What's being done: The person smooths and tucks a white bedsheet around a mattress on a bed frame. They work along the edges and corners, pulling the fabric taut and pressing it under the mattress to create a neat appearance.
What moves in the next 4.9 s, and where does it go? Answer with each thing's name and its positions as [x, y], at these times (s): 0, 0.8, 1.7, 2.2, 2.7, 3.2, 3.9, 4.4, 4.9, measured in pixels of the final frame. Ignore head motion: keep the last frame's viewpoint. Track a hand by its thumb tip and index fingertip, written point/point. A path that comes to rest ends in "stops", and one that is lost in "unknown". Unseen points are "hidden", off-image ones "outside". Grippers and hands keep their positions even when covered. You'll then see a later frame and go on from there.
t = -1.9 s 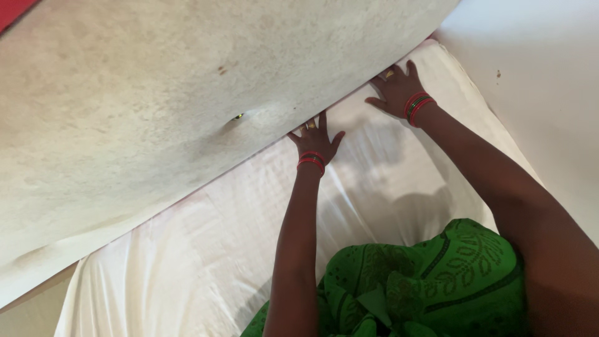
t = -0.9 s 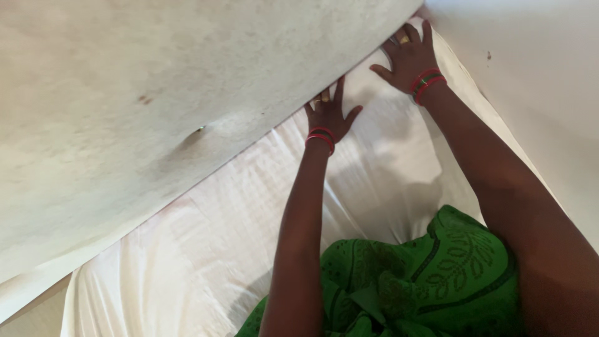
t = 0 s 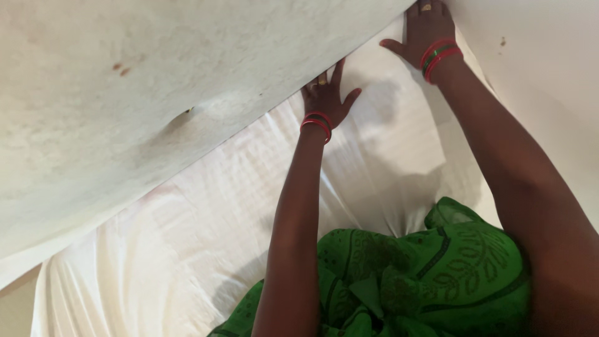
white bedsheet: [253, 201] [221, 242] [223, 253] [207, 260] [204, 266] [200, 271] [195, 276] [223, 256] [228, 249]
left hand: [360, 88]/[340, 52] [311, 145]/[301, 115] [259, 140]/[240, 122] [229, 161]/[208, 144] [233, 158]/[208, 142] [214, 170]/[189, 158] [286, 246]/[278, 218] [188, 208]/[163, 191] [175, 188]/[155, 179]
right hand: [382, 38]/outside [349, 77]/[348, 53] [273, 144]/[251, 114] [261, 149]/[240, 129] [247, 151]/[226, 129] [218, 172]/[202, 143] [227, 163]/[205, 143] [207, 188]/[186, 171] [184, 204]/[167, 167]

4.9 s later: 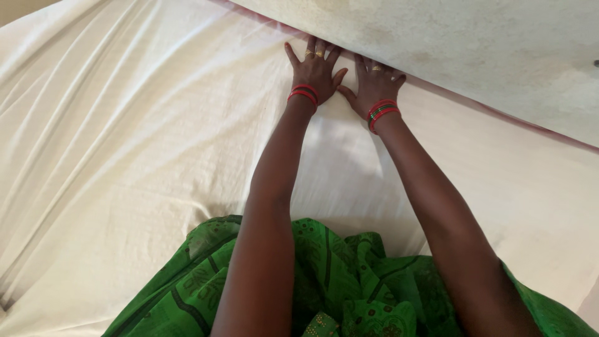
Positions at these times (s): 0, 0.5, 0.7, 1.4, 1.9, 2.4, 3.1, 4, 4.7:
white bedsheet: [314, 159] [297, 147] [298, 151] [301, 147] [298, 149] [321, 162] [333, 165] [364, 178] [327, 161]
left hand: [344, 70]/[337, 43] [305, 62]/[300, 37] [311, 62]/[301, 39] [293, 43]/[286, 16] [301, 48]/[288, 19] [359, 81]/[353, 53] [356, 77]/[351, 54] [420, 100]/[416, 77] [429, 241]/[458, 221]
right hand: [335, 90]/[363, 49] [320, 101]/[338, 62] [317, 102]/[337, 57] [329, 89]/[355, 44] [329, 96]/[348, 54] [383, 98]/[410, 75] [418, 117]/[453, 91] [449, 117]/[484, 102] [462, 113]/[461, 115]

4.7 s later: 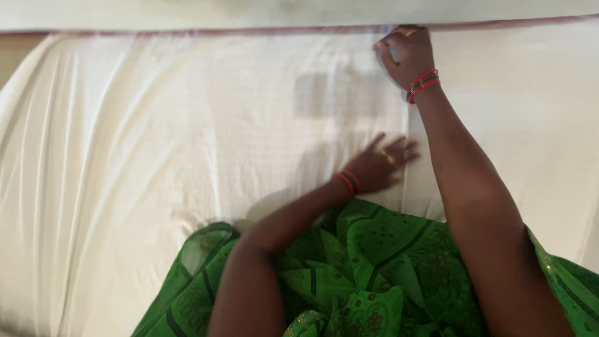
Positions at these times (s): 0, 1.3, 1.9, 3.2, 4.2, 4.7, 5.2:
white bedsheet: [271, 140] [152, 211] [199, 193] [154, 154] [125, 150] [95, 168] [83, 163]
left hand: [399, 184]/[419, 154] [186, 130]/[162, 105] [174, 141]/[154, 119] [118, 57]/[108, 26] [108, 56]/[95, 22] [18, 94]/outside outside
right hand: [381, 44]/[381, 46] [222, 107]/[207, 24] [254, 115]/[254, 43] [177, 79]/[178, 45] [120, 63]/[140, 15] [105, 87]/[100, 46] [89, 104]/[73, 66]

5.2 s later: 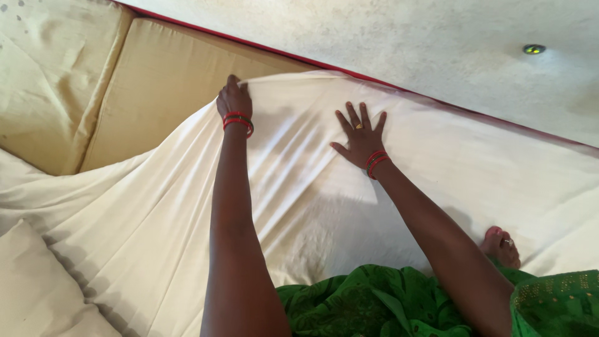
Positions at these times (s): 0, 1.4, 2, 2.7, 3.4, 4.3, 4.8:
white bedsheet: [295, 192] [289, 194] [289, 180] [295, 179] [295, 173] [309, 180] [327, 189]
left hand: [245, 81]/[240, 82] [221, 84]/[218, 84] [213, 44]/[210, 44] [263, 78]/[246, 44] [311, 81]/[307, 60] [346, 95]/[345, 71] [380, 105]/[379, 85]
right hand: [332, 145]/[339, 111] [335, 141]/[338, 113] [336, 140]/[339, 111] [326, 100]/[337, 71] [353, 100]/[358, 84] [383, 113]/[402, 91] [401, 113]/[403, 97]

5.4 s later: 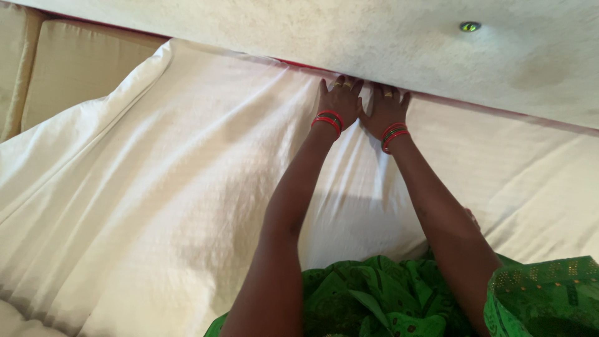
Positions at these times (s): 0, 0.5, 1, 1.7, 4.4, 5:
white bedsheet: [262, 187] [258, 188] [267, 183] [272, 188] [240, 182] [226, 197]
left hand: [358, 100]/[358, 78] [358, 109]/[358, 81] [369, 234]/[392, 212] [264, 91]/[254, 64] unknown
right hand: [358, 109]/[376, 82] [356, 113]/[365, 84] [378, 99]/[381, 87] [312, 112]/[314, 83] [246, 83]/[248, 54] [246, 84]/[238, 58]

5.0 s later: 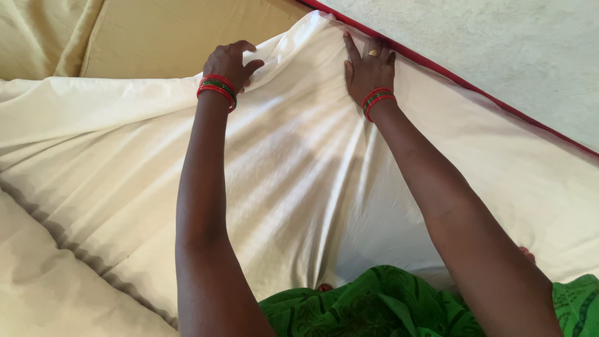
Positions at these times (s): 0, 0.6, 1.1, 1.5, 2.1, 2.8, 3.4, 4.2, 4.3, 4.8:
white bedsheet: [290, 178] [290, 175] [300, 153] [302, 149] [296, 155] [299, 158] [307, 156] [315, 168] [315, 168] [324, 174]
left hand: [260, 62]/[251, 53] [247, 70]/[242, 79] unknown
right hand: [347, 61]/[349, 30] [348, 62]/[349, 33] [347, 68]/[344, 40] [346, 67]/[343, 40] [345, 68]/[342, 41] [346, 67]/[347, 34] [356, 60]/[368, 28] [392, 89]/[405, 59] [392, 89]/[405, 59] [403, 85]/[413, 60]

